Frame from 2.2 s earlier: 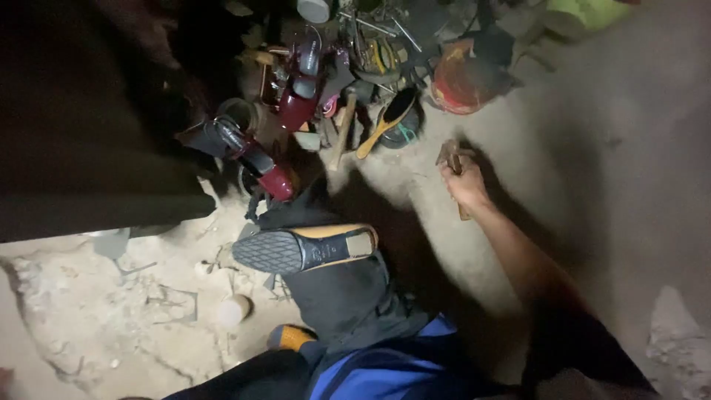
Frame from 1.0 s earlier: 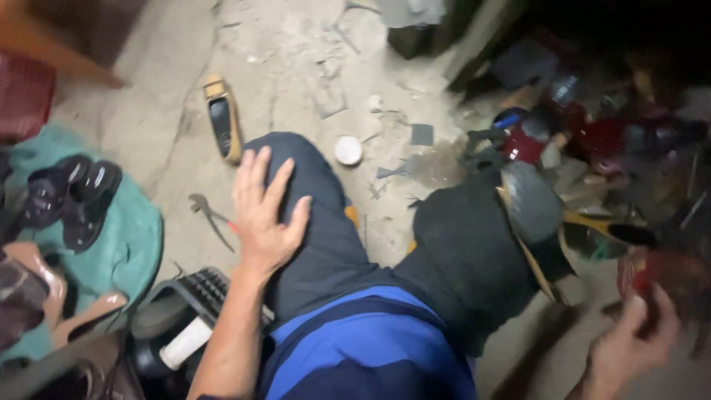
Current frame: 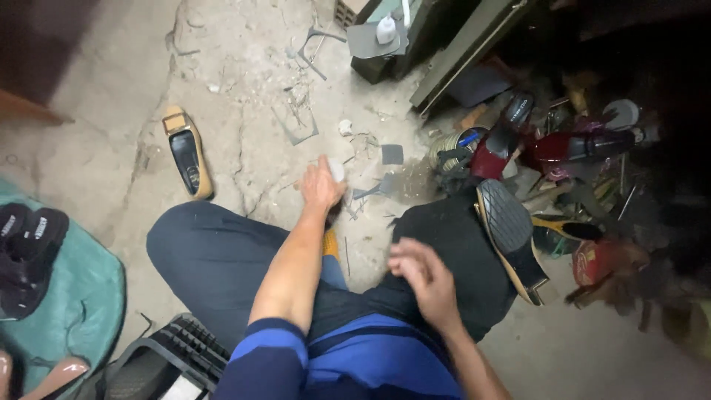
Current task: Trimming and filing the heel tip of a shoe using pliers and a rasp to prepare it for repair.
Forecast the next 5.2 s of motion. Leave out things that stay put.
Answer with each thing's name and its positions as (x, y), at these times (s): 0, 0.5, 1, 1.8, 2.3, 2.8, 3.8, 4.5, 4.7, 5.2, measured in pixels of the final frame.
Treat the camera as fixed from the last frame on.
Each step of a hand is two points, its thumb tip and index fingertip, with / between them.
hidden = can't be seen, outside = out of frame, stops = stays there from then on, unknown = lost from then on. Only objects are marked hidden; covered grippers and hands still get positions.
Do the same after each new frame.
small plastic tub of nails: (333, 178) (384, 275) (397, 279) (391, 274) (416, 265) (380, 290) (338, 299) (336, 292) stops
round translucent plastic lid: (334, 170) (383, 265) (396, 266) (397, 275) (357, 278) (378, 337) hidden hidden hidden hidden
left hand: (345, 184)/(324, 158) (393, 294)/(375, 237) (408, 287)/(373, 241) (398, 304)/(397, 245) (364, 287)/(350, 248) (364, 322)/(344, 238) (357, 314)/(308, 272) stops
right hand: (406, 263)/(403, 243) (406, 231)/(373, 234) (422, 250)/(392, 231) (415, 252)/(389, 229) (447, 288)/(428, 231) (387, 336)/(402, 247) (340, 311)/(337, 308) (347, 325)/(347, 318) (350, 322)/(346, 318) (380, 296)/(365, 300)

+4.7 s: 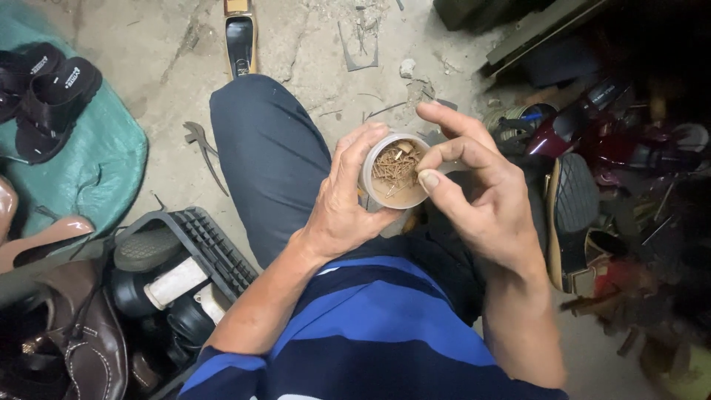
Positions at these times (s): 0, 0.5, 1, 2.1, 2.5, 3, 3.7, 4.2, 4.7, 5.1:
tan heeled shoe with black sole: (572, 220) (572, 220) (572, 220) (572, 220) (572, 220) (572, 220) (513, 155) (514, 132) (507, 134) (501, 128)
small plastic tub of nails: (398, 171) (398, 173) (398, 172) (239, 127) (249, 121) (255, 114) stops
left hand: (406, 205)/(381, 129) (402, 205)/(383, 132) (402, 207)/(383, 131) (263, 133)/(217, 121) (271, 130)/(226, 114) (254, 93)/(214, 87) (484, 133)/(448, 102) (524, 111)/(488, 73) (530, 122)/(500, 74) (551, 144)/(529, 71)
right hand: (425, 185)/(421, 180) (473, 160)/(458, 158) (493, 148)/(499, 128) (495, 197)/(501, 184) (508, 218)/(514, 208) (639, 268)/(656, 267) (626, 221)/(631, 216) (592, 219)/(608, 212) (571, 215)/(583, 205) (561, 227)/(568, 216)

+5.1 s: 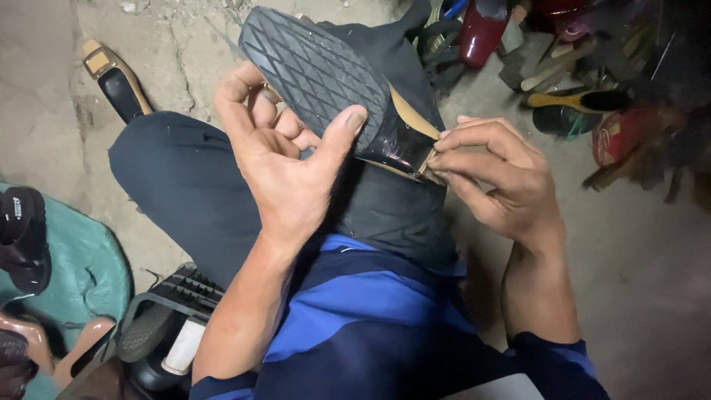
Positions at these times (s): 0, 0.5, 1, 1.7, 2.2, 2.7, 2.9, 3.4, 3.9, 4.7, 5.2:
tan heeled shoe with black sole: (339, 98) (341, 102) (338, 101) (340, 105) (391, 88) (421, 69) (422, 61) (375, 94) (357, 88) stops
metal pliers with red grip: (144, 215) (144, 215) (144, 215) (144, 215) (144, 215) (164, 218) (160, 217) (226, 199) (401, 151) (424, 156) (303, 144)
left hand: (350, 122)/(267, 68) (335, 114)/(262, 71) (322, 108)/(263, 73) (314, 107)/(272, 77) (54, 212)/(21, 204) (195, 214)/(173, 227) (184, 219)/(172, 230) (15, 267)/(40, 255) (369, 196)/(379, 163) (383, 206)/(397, 173) (301, 219)/(299, 179)
right hand: (441, 175)/(435, 166) (451, 166)/(453, 154) (442, 161)/(442, 150) (417, 167)/(419, 154) (443, 144)/(445, 136) (463, 135)/(461, 123) (465, 121)/(460, 113) (423, 144)/(423, 136) (416, 133)/(418, 123) (418, 131)/(414, 124) (419, 139)/(419, 132)

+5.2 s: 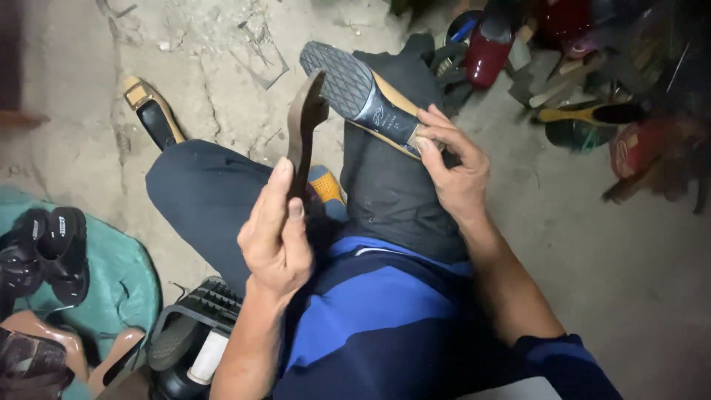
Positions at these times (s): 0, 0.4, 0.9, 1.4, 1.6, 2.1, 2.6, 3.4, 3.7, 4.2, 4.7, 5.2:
tan heeled shoe with black sole: (364, 98) (361, 98) (368, 97) (358, 104) (278, 123) (228, 94) (351, 79) (335, 74) (335, 73) (335, 67) (333, 68) (325, 61)
metal pliers with red grip: (302, 133) (404, 148) (348, 136) (165, 186) (172, 187) (172, 178) (269, 153) (356, 171) (352, 165) (360, 134) (380, 159) (379, 125)
left hand: (303, 203)/(301, 167) (373, 191)/(389, 163) (320, 198)/(320, 165) (168, 233)/(146, 206) (172, 226)/(157, 202) (203, 196)/(159, 184) (285, 199)/(246, 161) (346, 187)/(347, 159) (343, 189)/(345, 159) (346, 176)/(340, 146) (351, 186)/(367, 166) (349, 174)/(370, 137)
right hand: (420, 139)/(419, 132) (415, 138)/(415, 135) (422, 142)/(425, 127) (395, 152)/(416, 107) (340, 159)/(352, 98) (306, 140)/(316, 73) (398, 138)/(414, 94) (380, 122)/(393, 94) (379, 124)/(392, 91) (377, 121)/(395, 85) (384, 119)/(399, 86) (382, 123)/(394, 89)

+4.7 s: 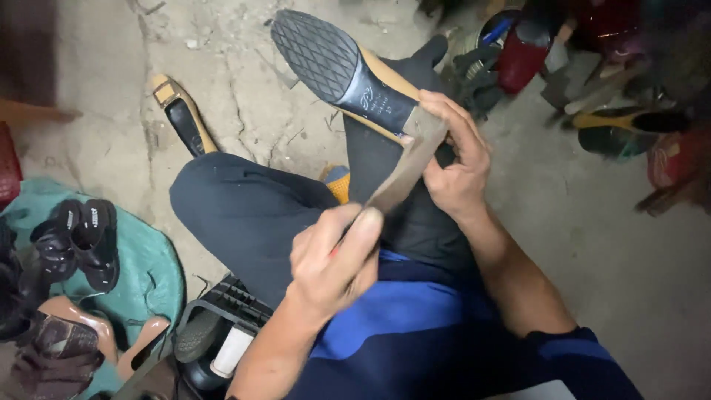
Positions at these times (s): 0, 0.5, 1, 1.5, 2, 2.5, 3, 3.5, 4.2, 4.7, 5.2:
tan heeled shoe with black sole: (355, 80) (348, 72) (355, 76) (353, 72) (350, 67) (350, 72) (370, 69) (392, 73) (392, 66) (404, 56) (397, 48)
metal pliers with red grip: (402, 178) (403, 142) (389, 159) (401, 125) (368, 132) (371, 171) (123, 192) (126, 261) (130, 253) (336, 174) (437, 113)
left hand: (374, 215)/(391, 197) (372, 200)/(395, 167) (365, 219)/(373, 203) (365, 188)/(379, 155) (362, 194)/(358, 165) (363, 204)/(370, 174) (197, 228)/(103, 216) (159, 260)/(122, 254) (165, 254)/(150, 240) (339, 208)/(320, 166) (405, 170)/(417, 128)
right hand: (407, 133)/(425, 101) (404, 137)/(419, 104) (402, 136)/(423, 104) (401, 135)/(425, 102) (401, 134)/(424, 100) (401, 135)/(423, 103) (422, 129)/(440, 78) (431, 133)/(445, 99) (416, 124)/(440, 76) (435, 132)/(456, 85) (430, 123)/(443, 79)

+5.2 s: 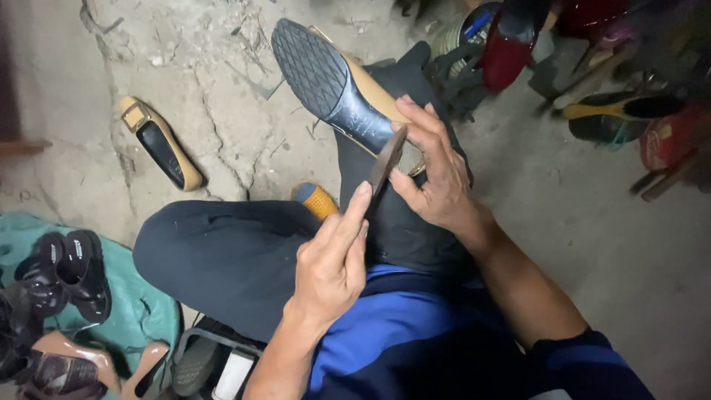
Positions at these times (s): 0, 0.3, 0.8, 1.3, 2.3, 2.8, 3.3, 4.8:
tan heeled shoe with black sole: (344, 98) (343, 98) (341, 96) (341, 103) (362, 112) (383, 83) (347, 97) (353, 95)
metal pliers with red grip: (384, 169) (291, 273) (381, 159) (354, 190) (162, 268) (216, 233) (295, 182) (384, 169)
left hand: (360, 225)/(365, 187) (338, 246)/(339, 224) (357, 220)/(363, 187) (345, 249)/(346, 214) (185, 284)/(173, 277) (224, 258)/(226, 248) (290, 235)/(280, 206) (354, 216)/(357, 184)
right hand: (386, 167)/(395, 125) (379, 167)/(392, 122) (383, 162)/(395, 116) (386, 159)/(398, 110) (407, 175)/(415, 141) (411, 150)/(426, 103) (381, 160)/(398, 126) (382, 155)/(396, 122)

